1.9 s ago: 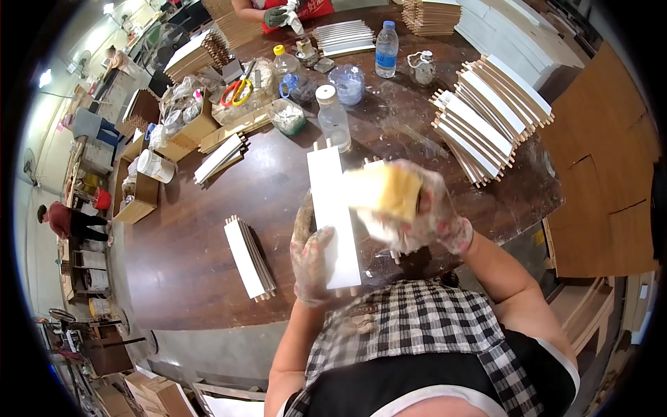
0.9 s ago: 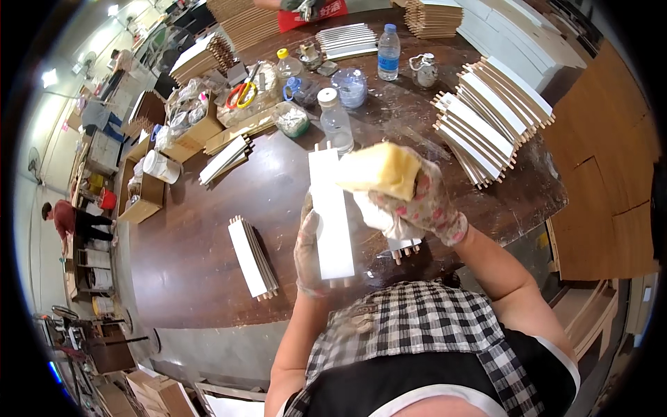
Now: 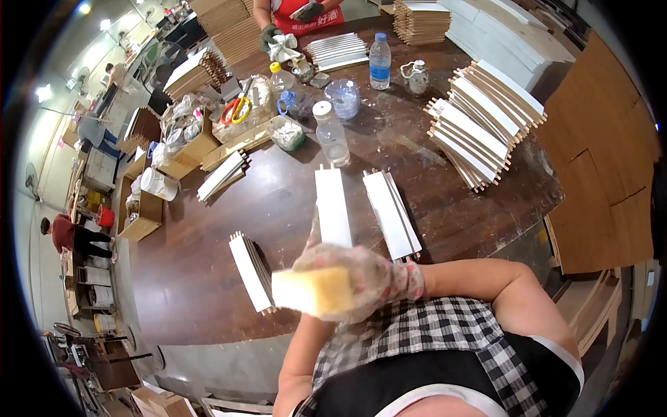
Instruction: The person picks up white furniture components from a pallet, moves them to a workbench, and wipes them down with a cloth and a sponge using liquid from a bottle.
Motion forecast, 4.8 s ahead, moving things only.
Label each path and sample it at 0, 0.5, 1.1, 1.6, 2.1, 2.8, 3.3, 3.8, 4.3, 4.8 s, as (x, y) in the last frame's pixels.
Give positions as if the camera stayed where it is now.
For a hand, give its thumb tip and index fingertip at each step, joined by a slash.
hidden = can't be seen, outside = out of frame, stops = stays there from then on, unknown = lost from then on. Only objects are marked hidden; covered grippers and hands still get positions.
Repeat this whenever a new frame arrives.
yellow sponge: (313, 291) (388, 155) (443, 154) (467, 176) (397, 192) (334, 301) (343, 310) (399, 249) (340, 221) (400, 173)
white cloth: (381, 208) (380, 207) (433, 201) (457, 219) (399, 238) (339, 337) (347, 343) (405, 296) (379, 252) (406, 229)
white panel with dowels: (333, 221) (283, 255) (248, 277) (248, 277) (250, 276) (262, 268) (277, 282) (309, 271) (383, 269) (355, 238)
left hand: (307, 232)/(325, 210) (289, 254)/(273, 236) (306, 237)/(275, 224) (330, 230)/(308, 211) (244, 276)/(256, 263) (249, 263)/(255, 245) (265, 276)/(275, 255) (290, 268)/(305, 252) (367, 254)/(374, 234) (322, 231)/(345, 213)
right hand: (328, 314)/(305, 267) (395, 172)/(394, 149) (440, 174)/(441, 157) (475, 199)/(463, 189) (418, 205)/(400, 192) (336, 323)/(331, 280) (346, 332)/(337, 287) (392, 279)/(399, 234) (339, 235)/(334, 190) (407, 236)/(393, 188)

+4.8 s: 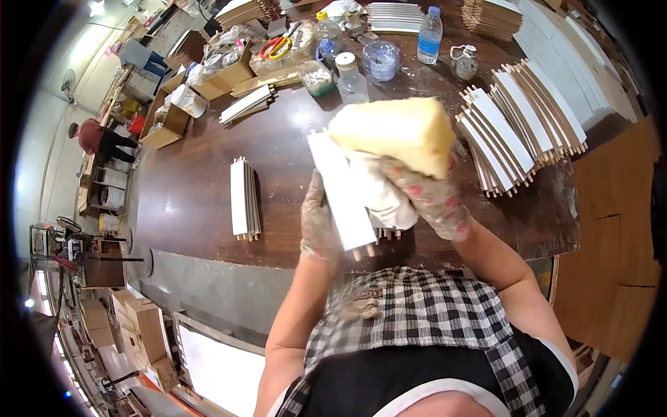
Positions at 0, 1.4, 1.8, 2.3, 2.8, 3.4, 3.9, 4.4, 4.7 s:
yellow sponge: (394, 131) (497, 186) (424, 223) (450, 145) (449, 149) (429, 140) (401, 238) (394, 220) (426, 180)
white cloth: (381, 192) (466, 222) (459, 212) (448, 197) (453, 203) (436, 193) (420, 269) (410, 254) (430, 232)
white panel with dowels: (342, 190) (236, 194) stops
white panel with dowels: hidden (374, 179) (373, 204) (373, 224) (372, 228) (354, 220) (346, 195) (339, 183) (334, 186)
left hand: (310, 171)/(341, 162) (380, 188)/(372, 163) (372, 206)/(381, 191) (375, 228)/(367, 200) (378, 235)/(367, 206) (353, 226)/(353, 202) (347, 208)/(346, 193) (334, 181)/(341, 171) (322, 181)/(332, 171)
right hand: (380, 200)/(381, 144) (484, 202)/(500, 186) (411, 249)/(428, 193) (444, 172)/(449, 140) (440, 178)/(446, 148) (420, 170)/(427, 139) (409, 253)/(393, 209) (405, 250)/(394, 200) (425, 212)/(424, 168)

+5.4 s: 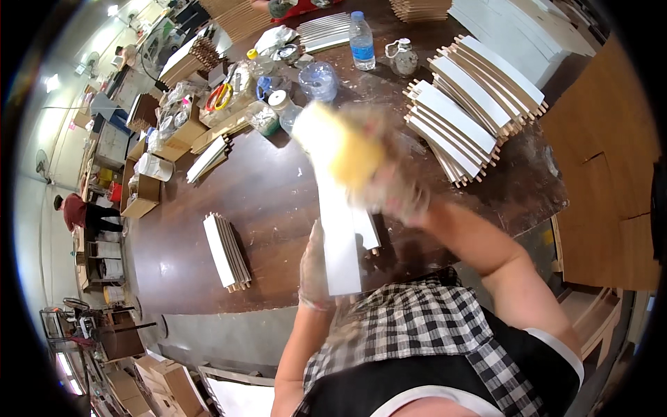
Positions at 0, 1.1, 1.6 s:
yellow sponge: (339, 146) (364, 115) (364, 207)
white cloth: hidden (369, 182) (380, 249)
white panel with dowels: (339, 229) (284, 201) (289, 204)
left hand: (312, 225)/(340, 218) (275, 215)/(302, 187) (268, 207)/(296, 192)
right hand: (322, 183)/(336, 123) (390, 151)/(361, 148) (367, 236)/(350, 196)

